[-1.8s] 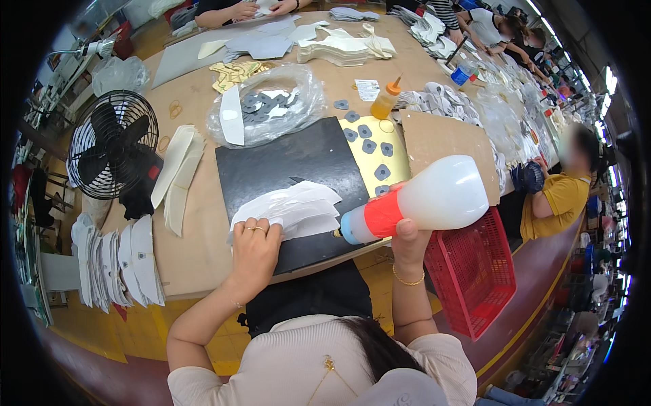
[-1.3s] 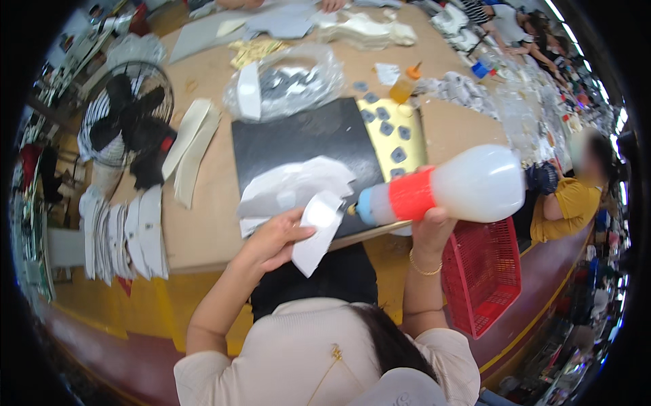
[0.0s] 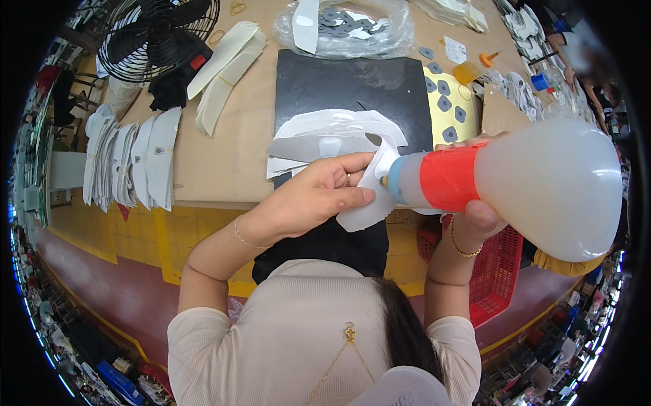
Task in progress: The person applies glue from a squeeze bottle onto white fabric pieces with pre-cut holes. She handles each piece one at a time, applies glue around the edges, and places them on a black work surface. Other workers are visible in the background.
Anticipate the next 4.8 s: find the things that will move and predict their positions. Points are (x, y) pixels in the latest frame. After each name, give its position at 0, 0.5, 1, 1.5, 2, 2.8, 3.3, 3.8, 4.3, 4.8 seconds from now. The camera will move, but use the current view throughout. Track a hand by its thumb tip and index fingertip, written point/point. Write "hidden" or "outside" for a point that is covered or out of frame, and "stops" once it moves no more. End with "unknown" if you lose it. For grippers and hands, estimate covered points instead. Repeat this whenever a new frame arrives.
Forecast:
glue squeeze bottle with red tape: (500, 183) (500, 181) (521, 184) (545, 187) (541, 207) (520, 189) (505, 188) (504, 183) (497, 171) (503, 171)
white fabric piece: (370, 187) (370, 184) (373, 181) (382, 156) (340, 15) stops
white fabric piece: (325, 148) (325, 148) (325, 148) (325, 148) (325, 148) (343, 147) (347, 190) (358, 193) (361, 187) (364, 179)
left hand: (382, 195)/(394, 160) (374, 192)/(384, 153) (365, 192)/(376, 149) (372, 166)/(384, 126) (317, 26)/(305, 10) (318, 164)/(319, 153) (358, 191)/(367, 165) (370, 199)/(380, 178) (373, 197)/(391, 163) (367, 190)/(382, 154)
right hand: (450, 208)/(482, 131) (455, 206)/(490, 127) (490, 203)/(510, 141) (554, 243)/(543, 148) (549, 243)/(541, 174) (529, 217)/(506, 149) (496, 218)/(488, 136) (474, 210)/(473, 136) (453, 192)/(482, 122) (460, 197)/(484, 119)

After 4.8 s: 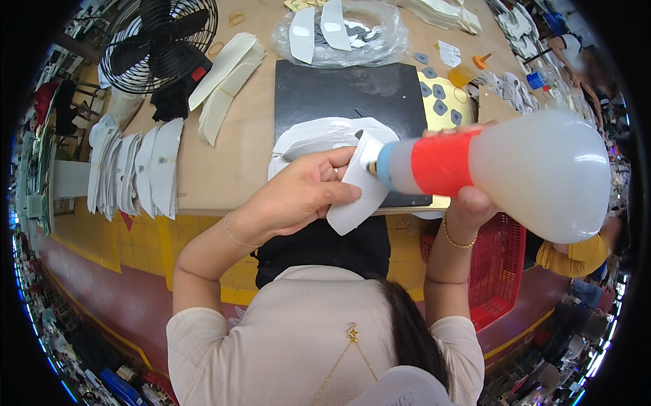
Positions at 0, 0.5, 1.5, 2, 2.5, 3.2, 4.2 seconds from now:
glue squeeze bottle with red tape: (494, 170) (502, 170) (523, 193) (514, 190) (520, 201) (489, 178) (474, 154)
white fabric piece: (360, 184) (368, 181) (369, 22) stops
white fabric piece: (325, 147) (325, 147) (325, 147) (344, 155) (332, 169) (368, 192) (360, 185)
left hand: (363, 194)/(378, 160) (361, 197)/(376, 155) (333, 128)/(333, 109) (327, 164)/(332, 151) (332, 163)/(326, 160) (366, 204)/(378, 172) (365, 190)/(384, 170)
right hand: (451, 197)/(475, 120) (472, 194)/(481, 115) (536, 227)/(511, 162) (525, 219)/(494, 151) (531, 226)/(506, 166) (460, 191)/(465, 145) (423, 171)/(445, 135)

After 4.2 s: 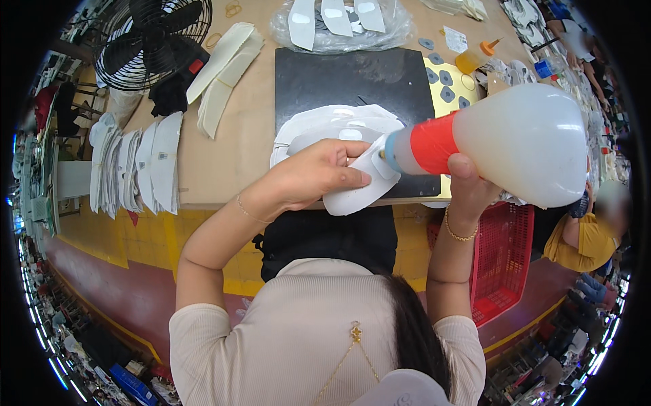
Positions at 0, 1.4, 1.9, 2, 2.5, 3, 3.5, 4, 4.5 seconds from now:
glue squeeze bottle with red tape: (486, 145) (431, 158) (428, 152) (440, 152) (471, 161) (479, 143) (524, 165) (531, 165) (526, 153)
white fabric piece: (364, 178) (357, 130) (365, 57) (393, 26) (406, 26) stops
white fabric piece: (344, 136) (344, 136) (344, 136) (344, 136) (344, 136) (355, 130) (372, 170) (376, 180) (377, 179)
left hand: (371, 182)/(391, 160) (356, 119)/(374, 106) (360, 50)/(379, 29) (390, 15)/(404, 0) (390, 40)/(372, 16) (345, 142)/(339, 118) (376, 168)/(378, 142) (375, 186)/(385, 144) (380, 184)/(395, 154)
right hand: (432, 162)/(455, 124) (458, 152)/(407, 154) (454, 140)/(409, 146) (466, 143)/(425, 145) (497, 162)/(454, 154) (502, 163)/(465, 119) (536, 198)/(518, 127) (507, 185)/(525, 132) (490, 173)/(521, 116)

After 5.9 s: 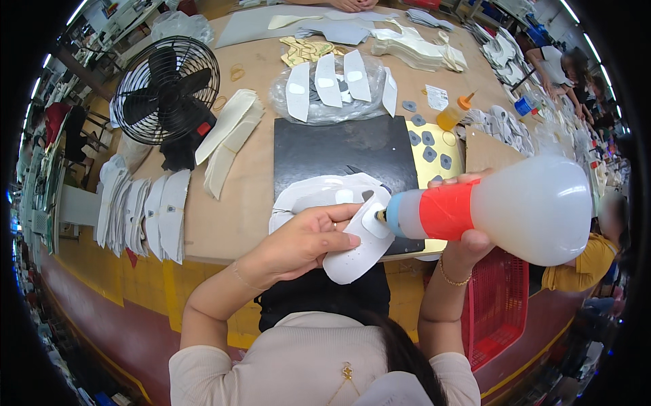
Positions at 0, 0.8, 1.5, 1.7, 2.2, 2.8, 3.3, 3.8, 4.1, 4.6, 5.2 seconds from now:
glue squeeze bottle with red tape: (490, 211) (513, 236) (501, 233) (492, 228) (494, 221) (485, 208) (473, 207) (474, 210) (491, 211) (482, 209) (496, 207)
white fabric piece: (361, 239) (278, 100) stops
white fabric piece: (334, 197) (334, 197) (334, 197) (337, 199) (337, 225) (352, 246) (351, 247) (356, 243) (359, 242) (345, 231) (243, 181)
left hand: (359, 242)/(376, 212) (271, 100)/(268, 92) (339, 216)/(339, 193) (341, 215)/(337, 199) (349, 226)/(353, 216) (365, 254)/(375, 231) (368, 252)/(382, 228) (365, 246)/(380, 222) (362, 245)/(375, 216) (349, 240)/(364, 204) (272, 197)/(259, 170)
right hand: (466, 243)/(472, 170) (507, 280)/(498, 204) (503, 264)/(483, 202) (491, 254)/(478, 199) (497, 242)/(485, 190) (450, 227)/(489, 178) (440, 220)/(462, 171) (444, 220)/(467, 171) (466, 220)/(482, 176) (489, 244)/(470, 172) (515, 241)/(489, 173)

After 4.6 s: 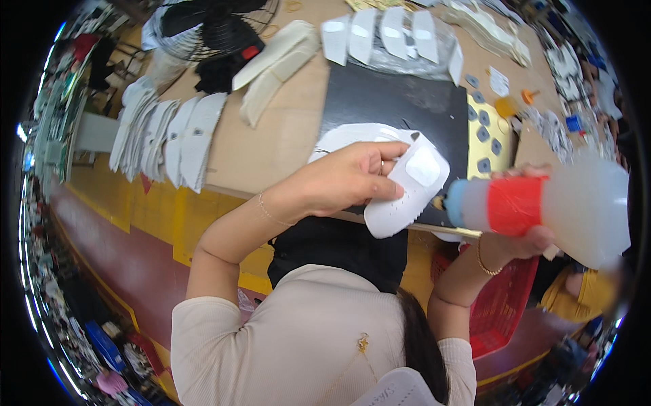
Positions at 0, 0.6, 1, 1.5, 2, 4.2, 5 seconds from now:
glue squeeze bottle with red tape: (541, 206) (549, 210) (546, 222) (532, 209) (526, 210) (527, 195) (523, 192)
white fabric piece: (407, 187) (291, 111) stops
white fabric piece: (356, 136) (356, 136) (386, 153) (390, 179) (405, 206) (235, 156) (240, 150)
white fabric piece: hidden hidden hidden hidden (379, 146) (379, 146) (396, 162)
left hand: (406, 197)/(424, 163) (318, 134)/(308, 103) (374, 157)/(373, 132) (396, 173)/(395, 160) (409, 204)/(418, 191) (240, 171)/(228, 148) (381, 166)/(372, 155)
right hand: (542, 243)/(536, 166) (557, 250)/(549, 174) (551, 246)/(540, 183) (532, 231)/(537, 169) (497, 219)/(530, 172) (545, 237)/(523, 163) (519, 210)/(526, 163)

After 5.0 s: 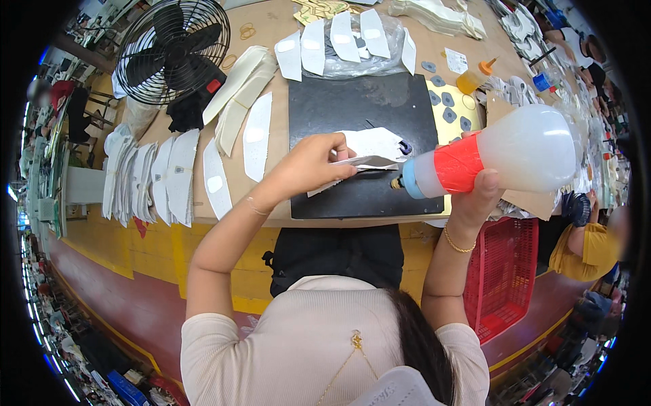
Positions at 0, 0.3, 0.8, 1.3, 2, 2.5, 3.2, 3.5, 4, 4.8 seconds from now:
glue squeeze bottle with red tape: (490, 158) (486, 164) (481, 162) (482, 160) (493, 165) (533, 166) (495, 163) (494, 166) (488, 172) (492, 167)
white fabric piece: (361, 161) (348, 181) (357, 193) (356, 192) (361, 188) (345, 95) (315, 80) stops
white fabric piece: hidden hidden (337, 146) (337, 146) (337, 146) (337, 146) (337, 146) (337, 146) (355, 147) (369, 185)
left hand: (349, 169)/(338, 161) (354, 173)/(357, 157) (366, 189)/(375, 165) (362, 184)/(375, 156) (366, 185)/(377, 154) (337, 93)/(346, 71) (343, 161)/(333, 133) (343, 162)/(333, 137) (341, 172)/(332, 158) (375, 200)/(389, 183)
right hand: (487, 176)/(489, 130) (466, 181)/(486, 130) (446, 175)/(462, 133) (437, 177)/(448, 132) (465, 183)/(476, 128) (540, 181)/(539, 140) (492, 178)/(495, 130) (486, 182)/(492, 132) (475, 189)/(487, 139) (450, 187)/(478, 135)

